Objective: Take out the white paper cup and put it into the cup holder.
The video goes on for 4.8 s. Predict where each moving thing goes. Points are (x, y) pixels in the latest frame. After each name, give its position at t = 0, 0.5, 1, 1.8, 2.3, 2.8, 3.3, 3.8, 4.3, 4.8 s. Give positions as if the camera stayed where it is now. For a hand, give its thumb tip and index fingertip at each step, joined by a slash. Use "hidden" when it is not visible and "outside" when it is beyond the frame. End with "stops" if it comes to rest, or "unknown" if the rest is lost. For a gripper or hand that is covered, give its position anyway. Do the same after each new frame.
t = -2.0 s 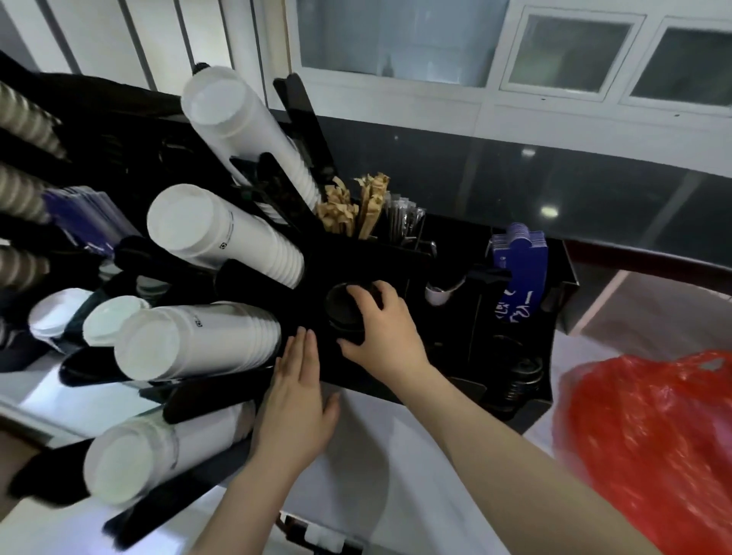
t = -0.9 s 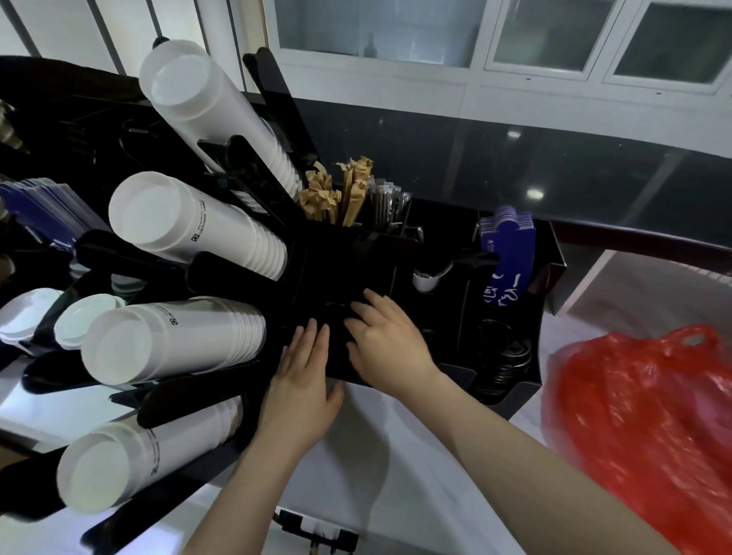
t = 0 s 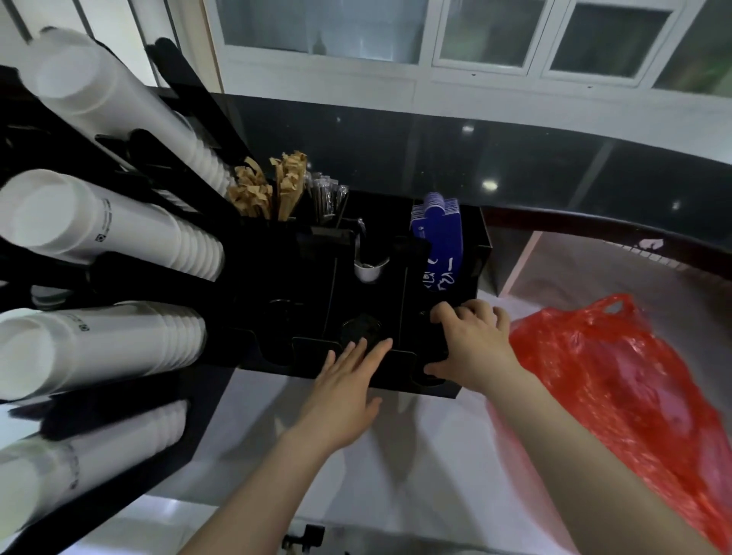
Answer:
stack of black cup lids: (444, 332) (440, 333) (466, 309) (225, 375) outside outside (27, 353) (79, 358) (72, 368) (72, 368)
left hand: (379, 389)/(390, 330) (383, 391)/(386, 328) (392, 387)/(390, 328) (226, 453)/(180, 338) outside outside (4, 385)/(4, 316) (14, 396)/(22, 325) (17, 398)/(28, 324) outside
right hand: (423, 367)/(434, 317) (420, 363)/(428, 301) (447, 341)/(464, 282) (215, 431)/(229, 306) outside outside (17, 379)/(42, 327) (84, 381)/(92, 322) (80, 401)/(74, 338) (17, 386)/(43, 343)

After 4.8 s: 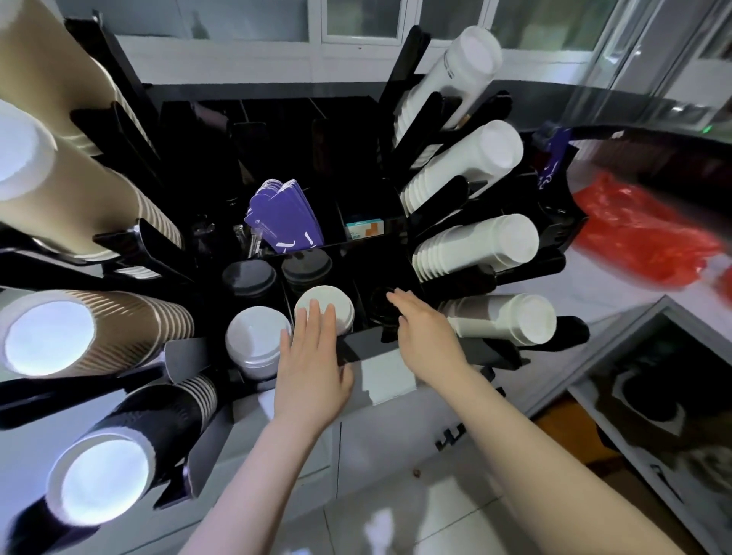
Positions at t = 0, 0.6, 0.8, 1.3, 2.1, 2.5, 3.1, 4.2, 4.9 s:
stack of black cup lids: (559, 226) (559, 226) (559, 226) (559, 226) (559, 226) (559, 223) (555, 224) (602, 176) (628, 179)
left hand: (346, 358)/(327, 302) (574, 266)/(575, 193) (681, 268)/(685, 206) (629, 263)/(616, 227) (554, 252)/(549, 210) (553, 252)/(549, 212) (554, 252)/(548, 212) (590, 207)/(579, 182) (636, 181)/(599, 178)
right hand: (402, 316)/(388, 287) (582, 226)/(594, 200) (667, 241)/(676, 222) (656, 246)/(647, 235) (563, 237)/(547, 218) (559, 245)/(534, 206) (549, 244)/(532, 208) (602, 197)/(596, 159) (632, 201)/(617, 157)

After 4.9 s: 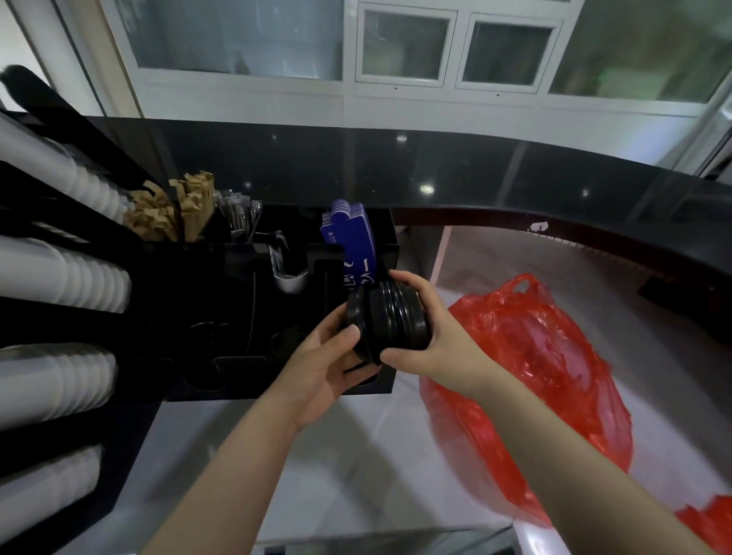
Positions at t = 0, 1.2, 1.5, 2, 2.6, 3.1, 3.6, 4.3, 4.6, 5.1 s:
stack of black cup lids: (389, 317) (459, 315) (467, 324) (418, 313) (363, 338) (358, 310) (374, 319) (425, 316) (398, 321) (410, 317)
left hand: (369, 327)/(371, 301) (371, 357)/(375, 302) (359, 371)/(367, 324) (329, 340)/(321, 298) (303, 376)/(280, 315) (307, 353)/(287, 302) (347, 329)/(343, 292) (404, 331)/(400, 285) (407, 341)/(396, 294) (368, 333)/(375, 302)
right hand: (381, 357)/(388, 274) (432, 340)/(464, 282) (438, 349)/(472, 290) (394, 345)/(416, 277) (349, 372)/(351, 320) (343, 345)/(356, 276) (361, 358)/(377, 288) (403, 358)/(426, 287) (377, 369)/(399, 286) (382, 354)/(405, 282)

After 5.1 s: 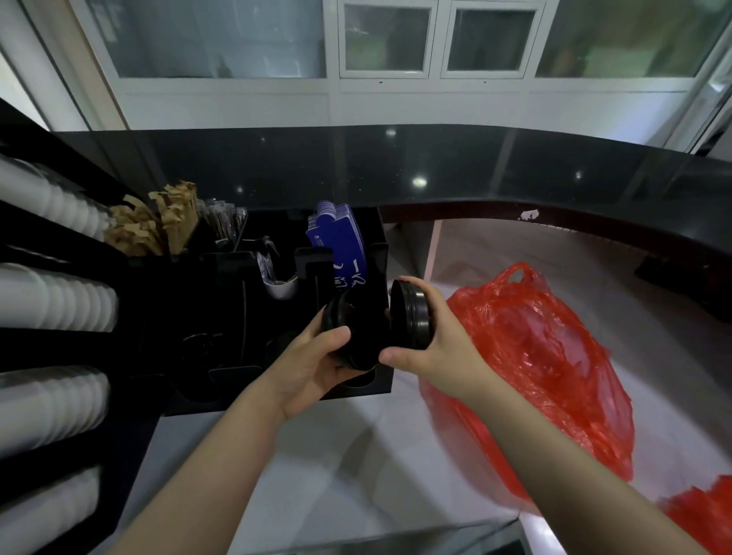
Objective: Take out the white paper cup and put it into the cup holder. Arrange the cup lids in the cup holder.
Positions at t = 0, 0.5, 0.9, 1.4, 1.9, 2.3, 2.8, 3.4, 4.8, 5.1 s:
stack of black cup lids: (400, 317) (407, 320) (382, 338) (365, 340) (351, 289) (354, 333) (356, 349) (352, 349) hidden hidden
red plastic bag: (538, 368) (538, 368) (538, 368) (538, 368) (538, 368) (538, 368) (538, 368) (538, 368) (653, 321) (670, 336)
left hand: (359, 336)/(366, 304) (350, 337)/(368, 313) (346, 336)/(362, 297) (347, 361)/(359, 310) (334, 301)/(334, 279) (332, 352)/(305, 294) (334, 363)/(312, 300) (331, 391)/(330, 336) (551, 294)/(542, 275) (504, 255)/(517, 253)
right hand: (373, 357)/(394, 281) (385, 350)/(406, 278) (398, 316)/(392, 301) (378, 321)/(371, 296) (373, 299)/(365, 270) (374, 336)/(367, 320) (363, 380)/(360, 363) (398, 362)/(391, 339) outside outside

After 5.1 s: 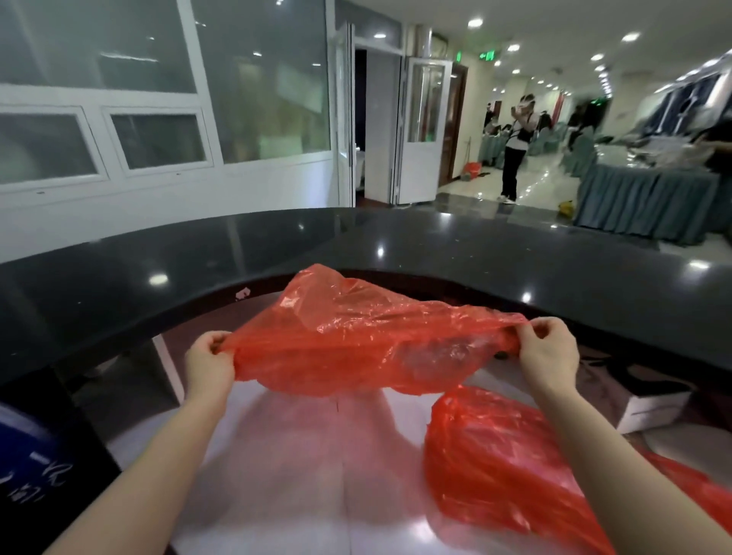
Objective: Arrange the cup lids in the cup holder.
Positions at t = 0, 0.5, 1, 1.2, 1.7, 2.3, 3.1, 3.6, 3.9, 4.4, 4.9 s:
red plastic bag: (366, 338) (345, 341) (363, 352) (379, 362) (387, 441) (370, 468) (371, 459) (370, 464) (377, 465) (377, 468) (366, 468)
left hand: (228, 343)/(238, 336) (209, 372)/(227, 372) (220, 387)/(236, 380) (219, 394)/(227, 371) (290, 552)/(306, 488) (239, 425)/(251, 407) (289, 422)/(295, 418) (244, 368)/(248, 385) (234, 406)/(253, 385) (273, 389)/(279, 396) (235, 365)/(233, 362)
right hand: (524, 319)/(523, 327) (487, 353)/(481, 358) (452, 336)/(454, 328) (508, 361)/(509, 353) (480, 434)/(477, 400) (435, 369)/(422, 362) (384, 350)/(382, 354) (454, 347)/(451, 349) (466, 353)/(451, 340) (466, 354)/(459, 346) (489, 359)/(493, 357)

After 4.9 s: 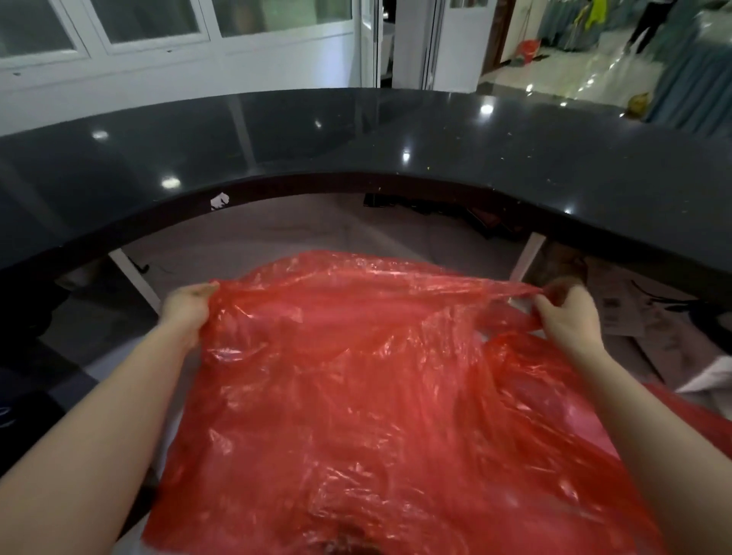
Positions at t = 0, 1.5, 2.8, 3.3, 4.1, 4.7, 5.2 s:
red plastic bag: (372, 406) (438, 429) (435, 459) (442, 465) (456, 468) (460, 448) (435, 448)
left hand: (221, 289)/(220, 284) (326, 403)/(317, 356) (238, 495)/(258, 500) (245, 538)/outside outside outside outside
right hand: (533, 295)/(538, 292) (532, 402)/(567, 360) (436, 531)/(457, 455) (438, 524)/(462, 453) (447, 503)/(456, 448) (299, 380)/(292, 360) (295, 379)/(289, 343)

